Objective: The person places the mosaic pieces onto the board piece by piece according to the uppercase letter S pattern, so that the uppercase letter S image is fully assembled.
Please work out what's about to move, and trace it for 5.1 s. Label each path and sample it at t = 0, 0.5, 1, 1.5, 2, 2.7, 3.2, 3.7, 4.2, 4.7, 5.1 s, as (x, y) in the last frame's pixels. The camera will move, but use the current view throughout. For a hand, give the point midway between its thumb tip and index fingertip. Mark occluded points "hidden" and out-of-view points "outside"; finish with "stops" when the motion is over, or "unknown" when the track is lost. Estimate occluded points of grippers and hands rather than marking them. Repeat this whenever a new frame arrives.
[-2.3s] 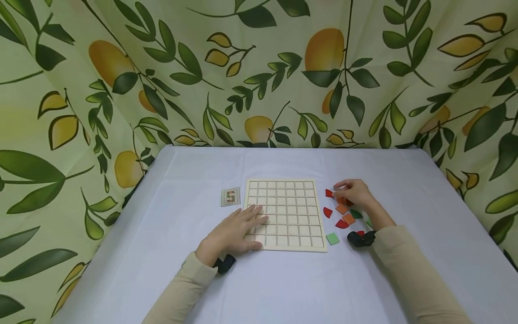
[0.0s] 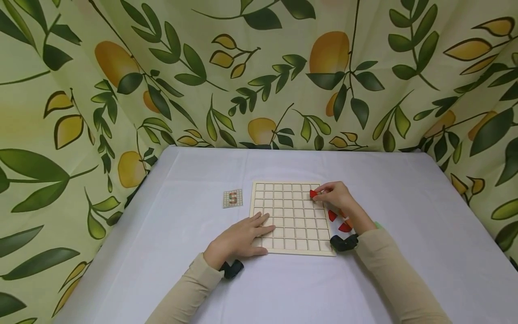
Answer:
red quarter-circle tile: (313, 194) (303, 195) (298, 194) stops
right hand: (318, 196) (308, 197) (302, 196) (300, 197) (302, 195) (316, 197) (329, 199) (342, 202) (349, 203) (351, 206) (352, 206)

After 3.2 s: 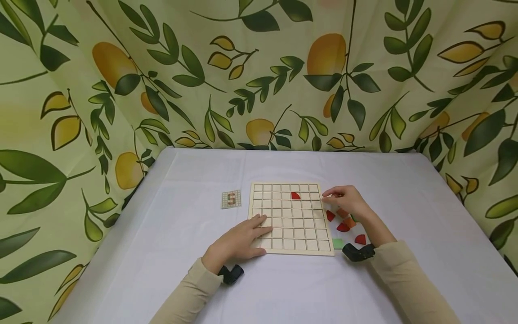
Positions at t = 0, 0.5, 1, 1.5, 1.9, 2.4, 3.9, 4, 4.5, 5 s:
orange square tile: (342, 203) (342, 203) (342, 203) (343, 203) (343, 203) (342, 201) (324, 196) (322, 195) (314, 195) (308, 192)
right hand: (327, 199) (340, 202) (347, 203) (349, 206) (350, 206) (348, 204) (329, 198) (328, 197) (319, 196) (313, 194)

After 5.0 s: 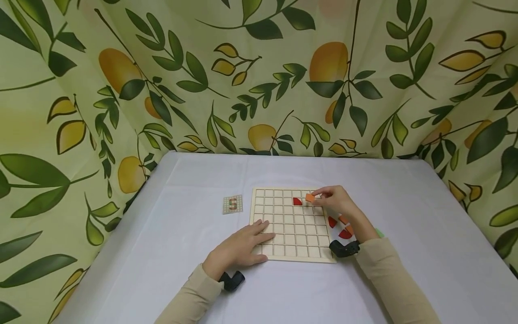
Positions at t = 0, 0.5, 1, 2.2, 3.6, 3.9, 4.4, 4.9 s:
orange square tile: (310, 197) (303, 198) (298, 198) (288, 200) stops
right hand: (315, 199) (309, 199) (302, 200) (292, 202) (295, 202) (299, 201) (307, 203) (318, 206)

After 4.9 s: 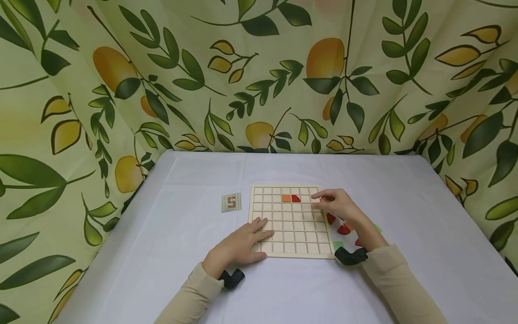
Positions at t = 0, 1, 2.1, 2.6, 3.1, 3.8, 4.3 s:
right hand: (316, 203) (338, 204) (353, 207) (356, 208) (357, 209) (356, 208) (349, 206)

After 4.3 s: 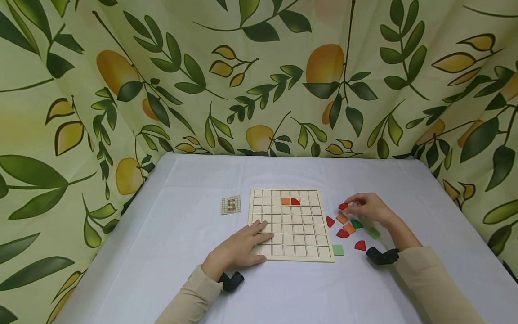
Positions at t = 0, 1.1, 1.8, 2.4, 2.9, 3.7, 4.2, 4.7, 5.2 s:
red quarter-circle tile: (343, 206) (331, 206) (327, 205) (321, 205) (313, 197) (293, 198) (286, 198) (280, 198) (277, 199)
right hand: (348, 209) (338, 208) (333, 208) (327, 207) (318, 200) (298, 201) (290, 200) (283, 200) (281, 201)

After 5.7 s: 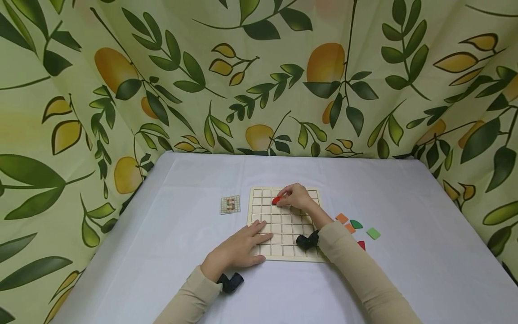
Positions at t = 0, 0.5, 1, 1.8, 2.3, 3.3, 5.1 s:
right hand: (280, 202) (280, 202) (281, 202) (290, 201) (297, 205) (313, 221) (341, 253)

